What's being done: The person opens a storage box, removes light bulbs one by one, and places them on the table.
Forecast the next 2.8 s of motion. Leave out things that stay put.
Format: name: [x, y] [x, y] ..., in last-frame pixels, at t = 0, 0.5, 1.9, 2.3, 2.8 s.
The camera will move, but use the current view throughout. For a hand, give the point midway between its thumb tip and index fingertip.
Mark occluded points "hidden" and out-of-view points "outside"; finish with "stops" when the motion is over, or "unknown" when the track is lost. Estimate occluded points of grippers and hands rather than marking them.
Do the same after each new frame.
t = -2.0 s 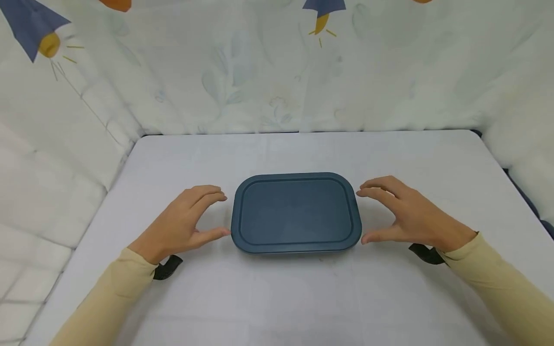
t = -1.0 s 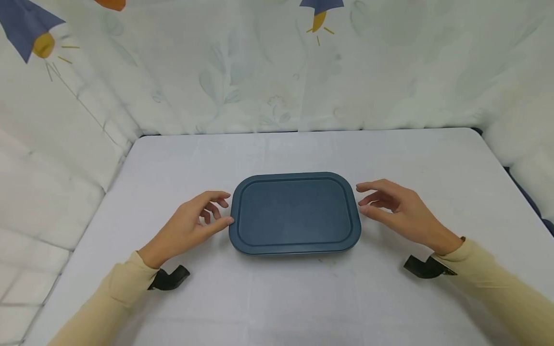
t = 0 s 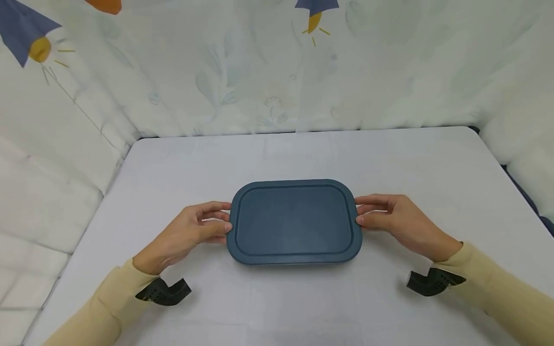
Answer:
dark teal box lid: [294, 221] [294, 226] [293, 228] [293, 222] [291, 203]
left hand: [220, 218] [220, 222] [218, 222] [216, 217] [212, 199]
right hand: [351, 213] [352, 218] [352, 221] [353, 214] [355, 194]

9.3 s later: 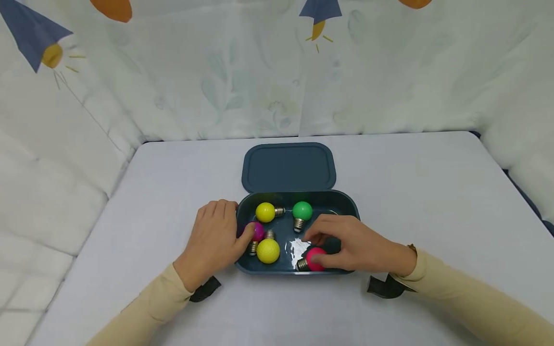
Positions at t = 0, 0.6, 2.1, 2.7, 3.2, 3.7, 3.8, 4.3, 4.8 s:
pink light bulb: [313, 260] [314, 260] [315, 258] [315, 257] [314, 255] [313, 253] [313, 254] [312, 249] [322, 233]
right hand: [301, 255] [302, 258] [305, 259] [307, 257] [306, 256] [306, 255] [306, 254] [308, 250] [318, 235]

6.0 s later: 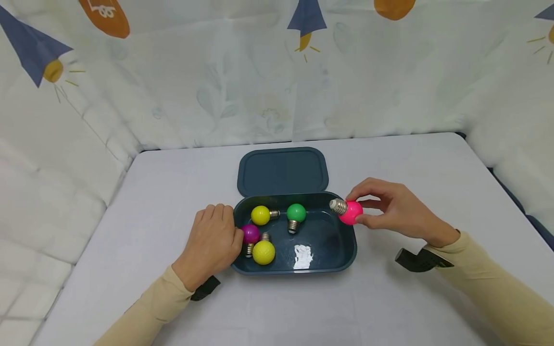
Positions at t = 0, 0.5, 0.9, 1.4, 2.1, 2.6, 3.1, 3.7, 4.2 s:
pink light bulb: [347, 211] [360, 203] [366, 197] [369, 194] [369, 197] [368, 198] stops
right hand: [345, 213] [358, 203] [365, 196] [366, 194] [367, 196] [363, 195] [360, 195] [362, 194] [370, 189]

